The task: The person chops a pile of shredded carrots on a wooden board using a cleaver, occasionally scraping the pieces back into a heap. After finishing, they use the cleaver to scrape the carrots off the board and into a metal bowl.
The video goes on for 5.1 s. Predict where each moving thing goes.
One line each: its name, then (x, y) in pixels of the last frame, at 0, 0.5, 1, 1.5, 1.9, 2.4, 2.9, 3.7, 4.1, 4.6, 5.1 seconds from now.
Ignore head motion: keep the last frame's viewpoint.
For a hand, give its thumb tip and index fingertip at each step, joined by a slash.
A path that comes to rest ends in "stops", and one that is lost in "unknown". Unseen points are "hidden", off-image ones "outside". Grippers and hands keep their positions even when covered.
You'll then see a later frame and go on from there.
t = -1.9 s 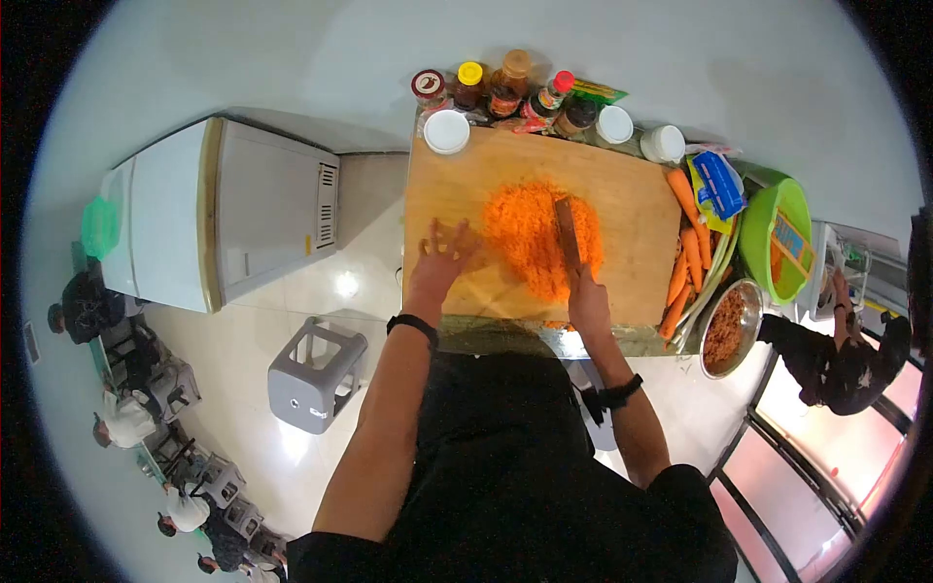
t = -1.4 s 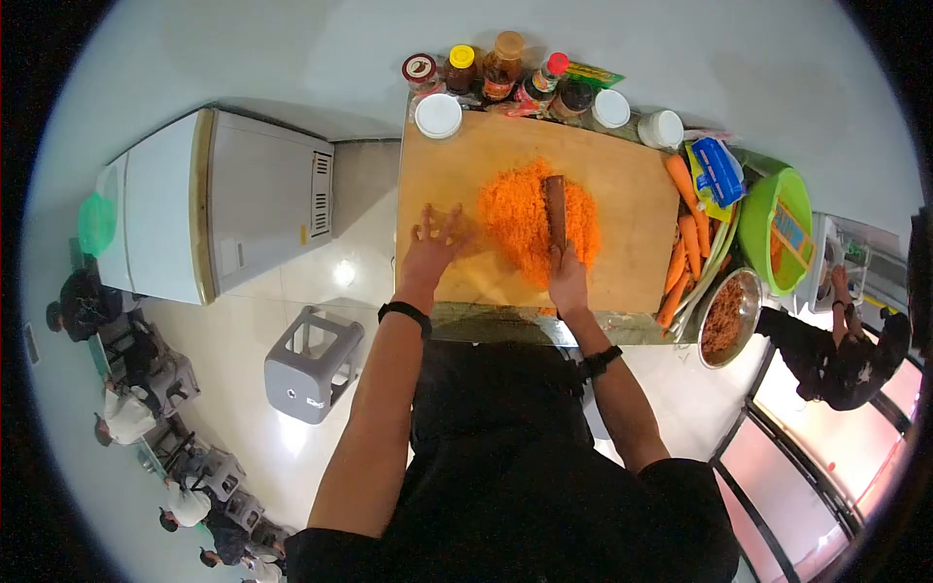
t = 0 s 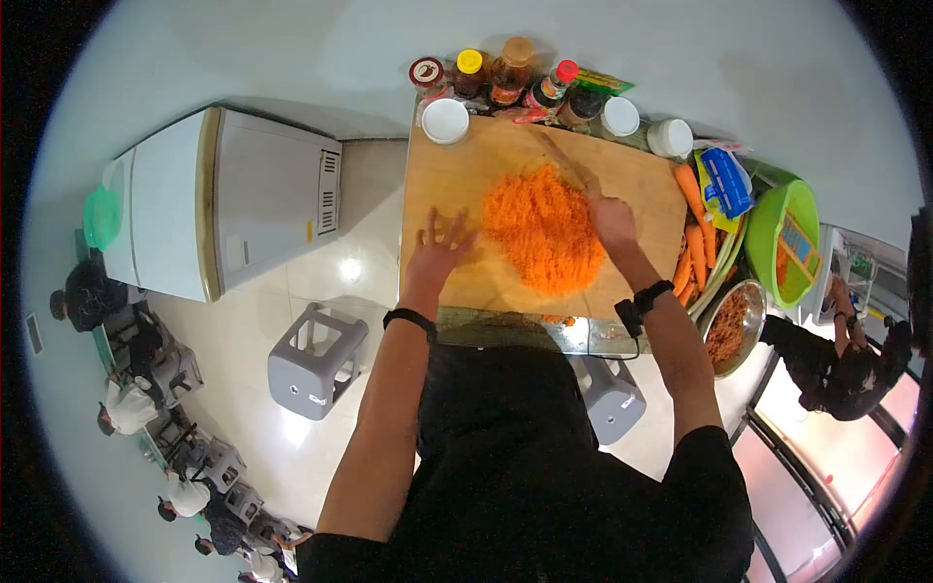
metal cleaver: (573, 171) (540, 157) (604, 186) (581, 235) (565, 226) (542, 230) (553, 234) (566, 228) (552, 233) (562, 241) (579, 238)
right hand: (594, 205)/(593, 185) (574, 193)/(570, 179) (607, 231)/(610, 220) (598, 271)/(604, 266) (570, 270)/(576, 263) (546, 270)/(555, 261) (561, 283)/(568, 263) (573, 276)/(578, 273) (564, 279)/(571, 263) (575, 288)/(578, 276) (588, 277)/(594, 272)

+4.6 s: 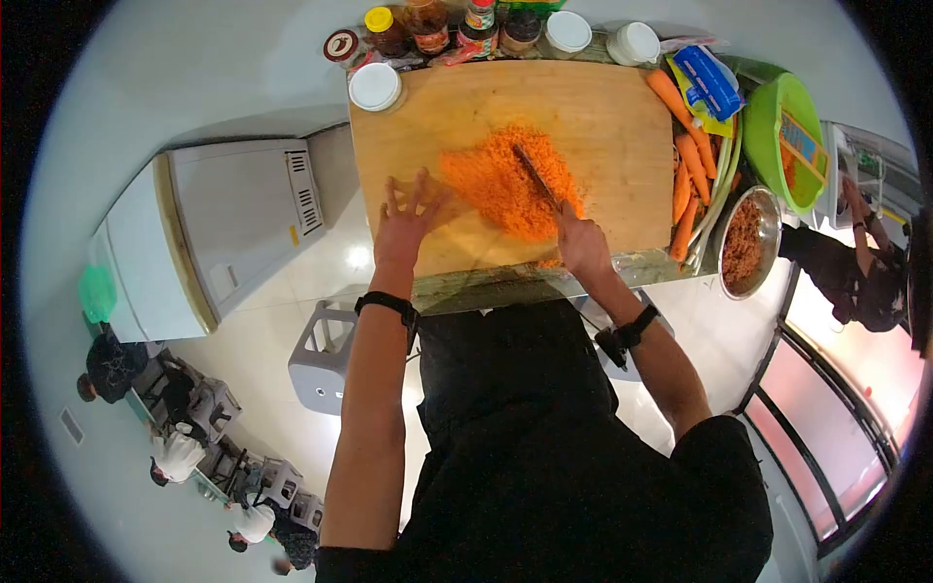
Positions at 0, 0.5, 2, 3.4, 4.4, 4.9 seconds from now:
metal cleaver: (538, 179) (553, 172) (508, 189) (497, 186) (520, 183) (528, 175)
left hand: (402, 228)/(444, 190) (401, 227)/(445, 188) (399, 229)/(443, 192) (409, 237)/(410, 229) (413, 236)/(414, 218) (404, 239)/(415, 220)
right hand: (563, 226)/(565, 213) (573, 212)/(580, 205) (528, 244)/(533, 232) (517, 249)/(522, 227) (532, 238)/(541, 216) (537, 229)/(545, 213)

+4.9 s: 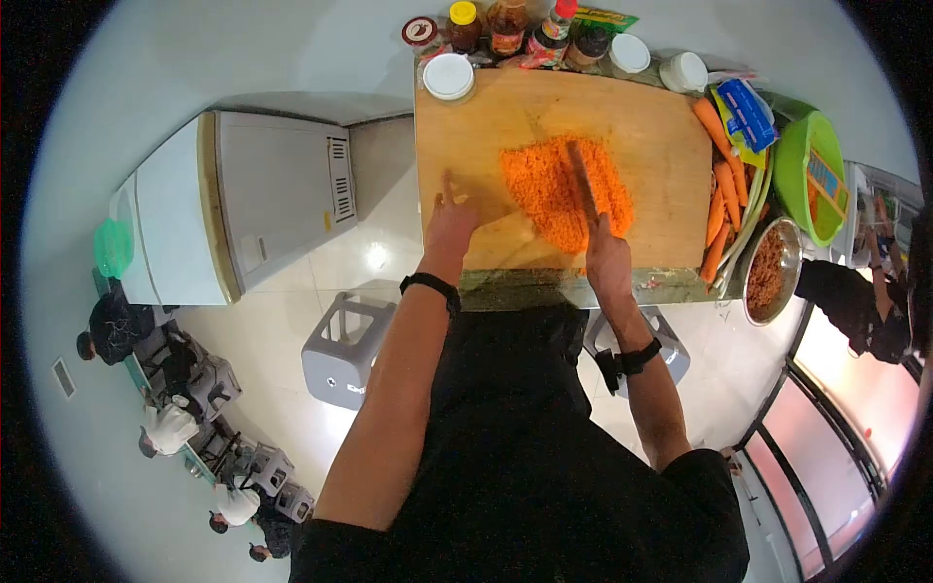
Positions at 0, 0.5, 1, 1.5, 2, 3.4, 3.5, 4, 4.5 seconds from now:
metal cleaver: (583, 182) (591, 185) (587, 188) (590, 187) (559, 249) (549, 263) (555, 271) (583, 227) (493, 239)
left hand: (455, 230)/(467, 214) (462, 217)/(460, 214) (453, 230)/(452, 230) (459, 228)/(454, 227) (453, 242)/(449, 231) (459, 254)/(460, 252) (458, 268)/(459, 265) (456, 285)/(465, 286) (433, 283)/(444, 284)
right hand: (588, 234)/(595, 220) (596, 224)/(604, 217) (597, 229)/(604, 222) (602, 236)/(608, 221) (584, 277)/(586, 265) (583, 267)/(582, 257) (592, 265)/(593, 257) (614, 240)/(613, 234) (525, 265)/(529, 257)

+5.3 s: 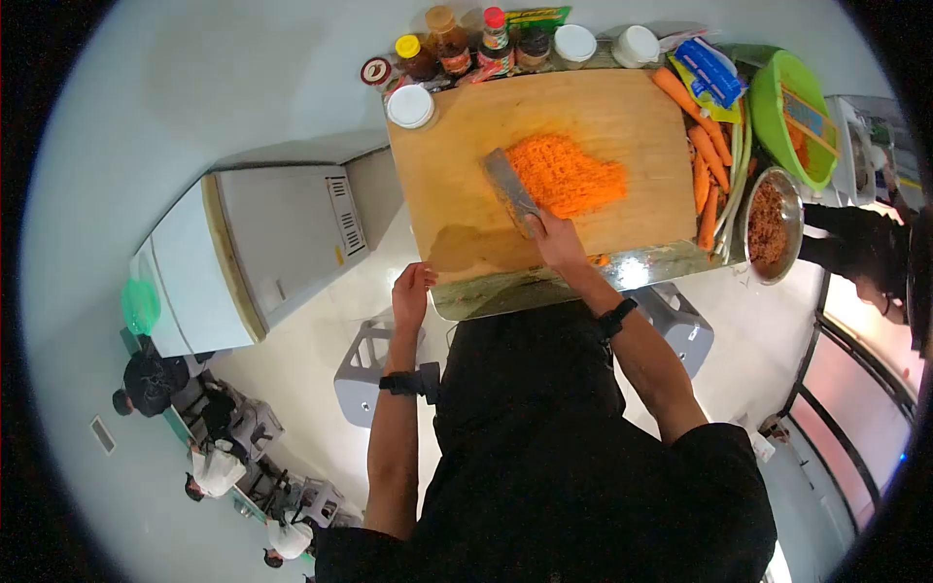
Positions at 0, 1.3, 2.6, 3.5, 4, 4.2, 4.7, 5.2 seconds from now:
metal cleaver: (513, 188) (612, 176) (615, 200) (590, 186) (577, 206) (582, 195) (571, 201) (569, 213)
left hand: (422, 265)/(429, 264) (628, 263)/(630, 216) (589, 203)/(575, 171) (563, 236)/(574, 202) (582, 242)/(592, 223) (591, 242)/(605, 216) (597, 266)/(624, 227) (586, 256)/(611, 214)
right hand: (527, 220)/(532, 215) (638, 196)/(633, 212) (643, 218)/(642, 236) (633, 221)/(636, 215) (614, 281)/(627, 283) (609, 261)/(623, 272) (603, 269)/(618, 261) (599, 273)/(612, 267)

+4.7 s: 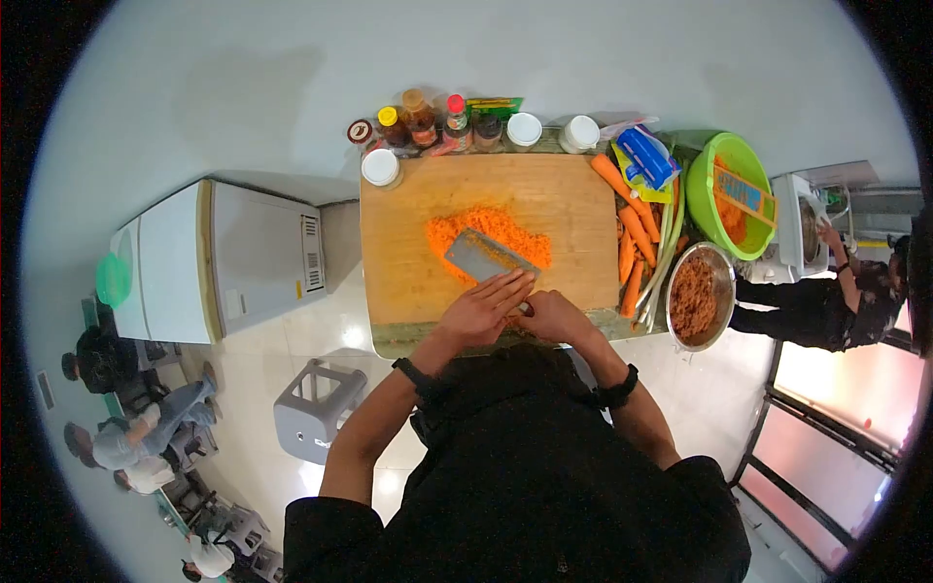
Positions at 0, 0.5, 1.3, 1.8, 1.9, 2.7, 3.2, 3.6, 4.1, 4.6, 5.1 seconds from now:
metal cleaver: (491, 261) (489, 271) (520, 285) (508, 257) (504, 252) (521, 251) (511, 251) (547, 252) (556, 261) (556, 236) (522, 227)
left hand: (507, 316)/(529, 283) (497, 306)/(520, 272) (475, 284)/(485, 247) (526, 286)/(528, 257) (530, 286)/(532, 258) (452, 261)/(457, 257) (488, 263)/(492, 258) (454, 266)/(444, 238) (460, 248)/(450, 220) (462, 254)/(453, 226) (462, 254)/(454, 229)
right hand: (511, 319)/(528, 315) (509, 322)/(523, 320) (536, 332)/(554, 331) (525, 311)/(541, 315) (523, 307)/(537, 311) (532, 307)/(543, 310) (522, 307)/(533, 305) (554, 295)/(559, 309) (555, 287)/(559, 305) (557, 261)/(562, 254) (521, 254)/(526, 251)

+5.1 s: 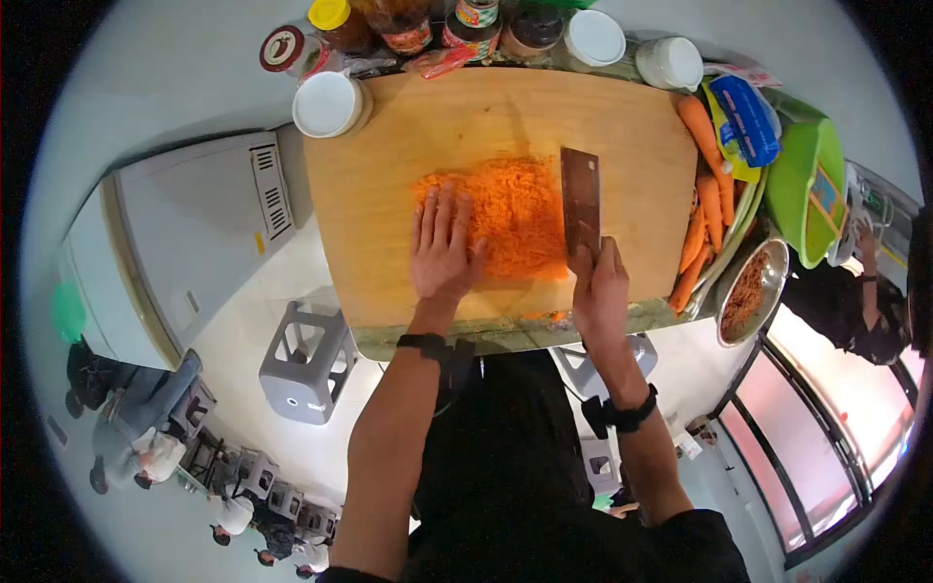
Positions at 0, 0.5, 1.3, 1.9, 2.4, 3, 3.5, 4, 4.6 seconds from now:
metal cleaver: (580, 206) (536, 204) (545, 208) (556, 207) (569, 208) (560, 217) (546, 218) (536, 224) (543, 218)
right hand: (576, 254)/(584, 246) (554, 257)/(561, 252) (565, 260)/(569, 254) (576, 253)/(585, 256) (584, 251)/(591, 248) (570, 278)/(573, 261) (566, 275)/(571, 268) (555, 284)/(562, 278) (559, 271)/(563, 264)

